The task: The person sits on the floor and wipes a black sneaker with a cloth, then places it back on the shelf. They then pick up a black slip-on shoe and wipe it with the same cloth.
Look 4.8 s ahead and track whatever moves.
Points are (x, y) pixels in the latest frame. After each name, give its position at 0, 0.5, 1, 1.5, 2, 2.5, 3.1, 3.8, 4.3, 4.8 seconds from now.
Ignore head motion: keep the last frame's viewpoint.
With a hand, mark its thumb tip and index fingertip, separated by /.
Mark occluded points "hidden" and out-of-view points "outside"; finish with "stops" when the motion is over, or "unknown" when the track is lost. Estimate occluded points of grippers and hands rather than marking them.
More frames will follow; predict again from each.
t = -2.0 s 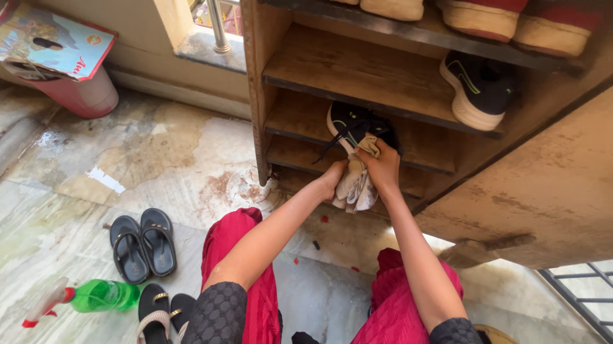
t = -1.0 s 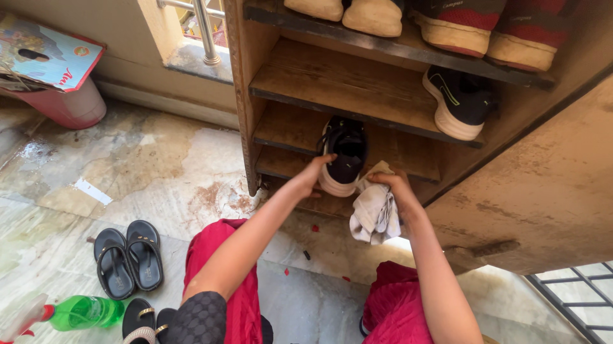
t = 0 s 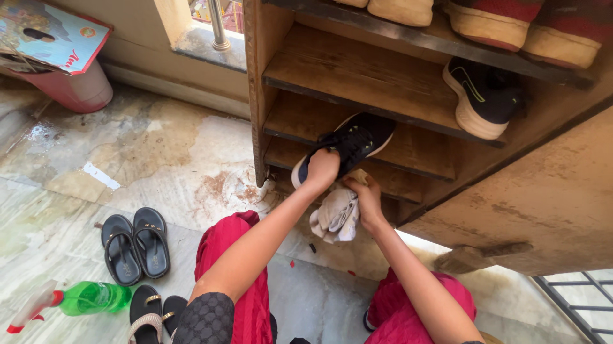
off-white cleaning cloth: (337, 210) (372, 168) (345, 142) (346, 167) (350, 195) (357, 147) (355, 178) (338, 154) (342, 176) (366, 169)
left hand: (334, 149)/(331, 154) (333, 150)/(321, 143) (328, 153)/(321, 149) (327, 145)/(322, 141) (326, 144)/(322, 141) (329, 147)/(319, 141) (326, 141)/(323, 139) (329, 153)/(323, 151) (324, 146)/(320, 141) (326, 150)/(319, 146)
right hand: (348, 180)/(348, 176) (380, 158)/(385, 139) (346, 155)/(338, 136) (351, 173)/(342, 150) (357, 176)/(351, 161) (362, 146)/(353, 128) (357, 177)/(356, 150) (341, 155)/(335, 133) (348, 174)/(337, 152) (381, 156)/(376, 136)

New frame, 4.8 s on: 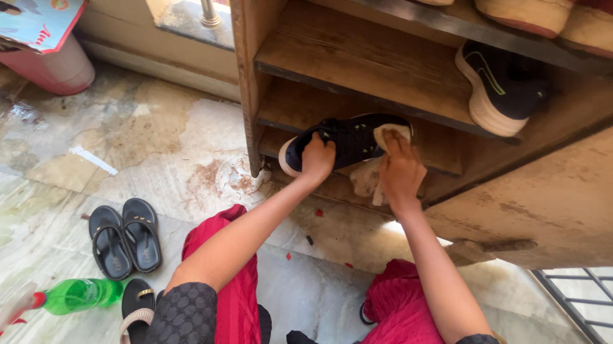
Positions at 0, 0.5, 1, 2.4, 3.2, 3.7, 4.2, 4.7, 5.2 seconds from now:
off-white cleaning cloth: (374, 164) (352, 152) (371, 191) (364, 192) (372, 125) (382, 159) (369, 123) (389, 131) (380, 158)
right hand: (391, 151)/(386, 129) (356, 152)/(348, 130) (379, 175)/(379, 159) (376, 175)/(367, 153) (377, 146)/(368, 118) (390, 160)/(387, 135) (377, 137)/(367, 113) (391, 140)/(381, 111) (379, 166)/(388, 137)

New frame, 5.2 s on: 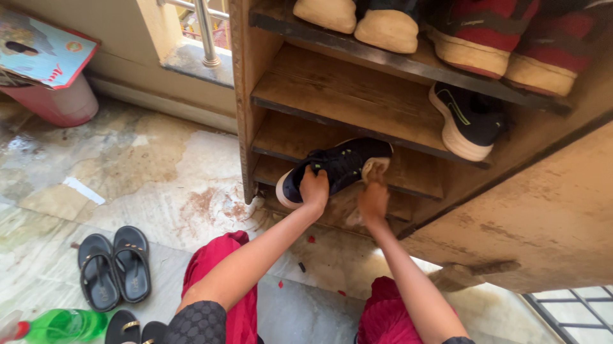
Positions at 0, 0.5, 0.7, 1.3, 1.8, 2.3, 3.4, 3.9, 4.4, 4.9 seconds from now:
off-white cleaning cloth: (367, 182) (360, 198) (356, 167) (336, 162) (346, 193) (377, 177) (339, 209) (391, 190) (353, 200) (365, 204)
left hand: (321, 170)/(317, 165) (324, 168)/(321, 163) (324, 167)/(323, 164) (321, 162)/(325, 170) (317, 159)/(326, 165) (336, 168)/(325, 167) (340, 181)/(319, 165) (339, 184)/(321, 178) (340, 189)/(322, 183) (336, 193)/(322, 188)
right hand: (366, 189)/(373, 162) (378, 190)/(374, 162) (367, 176)/(358, 150) (345, 176)/(328, 156) (361, 201)/(340, 177) (395, 182)/(379, 162) (349, 202)/(357, 183) (408, 174)/(407, 158) (361, 190)/(369, 181) (383, 187)/(385, 180)

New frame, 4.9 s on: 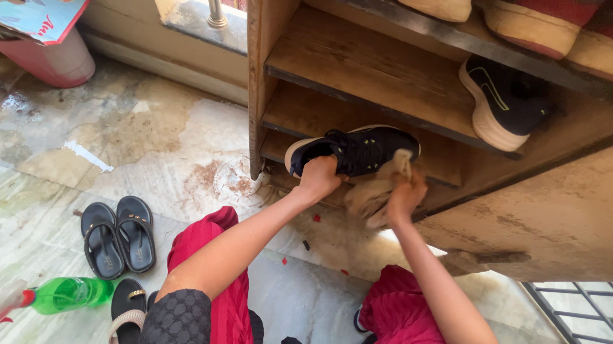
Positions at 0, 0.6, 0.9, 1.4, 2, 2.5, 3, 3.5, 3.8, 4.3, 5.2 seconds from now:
off-white cleaning cloth: (377, 191) (390, 156) (392, 156) (392, 168) (395, 174) (378, 177) (347, 177) (384, 171) (379, 172) (350, 195) (376, 181)
left hand: (347, 178)/(333, 171) (339, 182)/(327, 175) (340, 182)/(328, 175) (343, 175)/(329, 177) (349, 171)/(332, 172) (355, 166)/(339, 173) (342, 148)/(328, 162) (343, 143)/(328, 157) (351, 150)/(333, 163) (347, 146)/(333, 163) (357, 170)/(340, 173)
right hand: (399, 174)/(401, 166) (370, 144)/(360, 131) (359, 147)/(346, 135) (397, 148)/(395, 132) (413, 166)/(414, 145) (387, 176)/(393, 152) (346, 190)/(352, 164) (409, 163)/(410, 143) (400, 160)/(402, 142) (358, 177)/(363, 167) (396, 167)/(398, 147)

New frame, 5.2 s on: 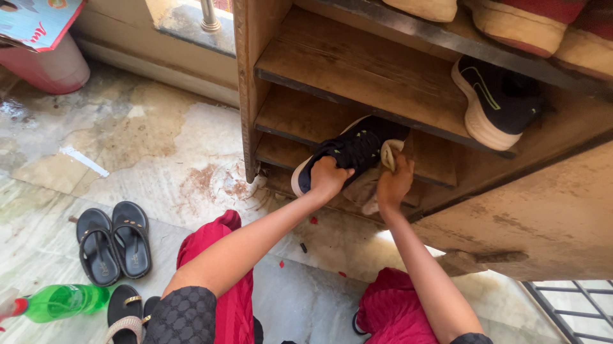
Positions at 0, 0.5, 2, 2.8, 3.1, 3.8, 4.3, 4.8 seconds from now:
black sneaker with white sole: (351, 152) (353, 153) (340, 157) (341, 161) (343, 160) (353, 158) (359, 163) (353, 167)
off-white cleaning cloth: (372, 182) (325, 218) (375, 160) (378, 159) (374, 159) (384, 222) (361, 262) (357, 250)
left hand: (352, 171)/(336, 175) (342, 163)/(327, 166) (332, 183)/(324, 175) (333, 182)/(325, 171) (336, 183)/(327, 179) (353, 176)/(341, 172) (362, 183)/(355, 192) (358, 186)/(355, 188)
right hand: (391, 168)/(393, 148) (343, 200)/(344, 185) (342, 153)/(329, 138) (340, 145)/(342, 138) (327, 152)/(326, 141) (388, 174)/(394, 190) (349, 204)/(365, 201) (351, 205)/(356, 211)

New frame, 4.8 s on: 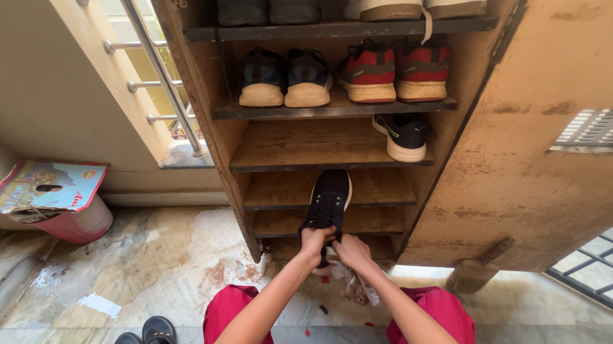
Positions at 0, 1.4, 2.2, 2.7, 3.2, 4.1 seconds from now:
black sneaker with white sole: (326, 212) (359, 176) (355, 147) (357, 141) (360, 136) (355, 140)
off-white cleaning cloth: (353, 281) (402, 235) (359, 216) (362, 202) (368, 198) (329, 234)
left hand: (334, 226)/(334, 228) (370, 229)/(340, 181) (366, 175)/(339, 153) (365, 166)/(350, 150) (368, 158)/(354, 144) (326, 213)/(322, 211)
right hand: (334, 243)/(342, 247) (397, 187)/(400, 199) (362, 181)/(373, 172) (368, 168)/(376, 155) (371, 159)/(376, 149) (342, 209)/(332, 204)

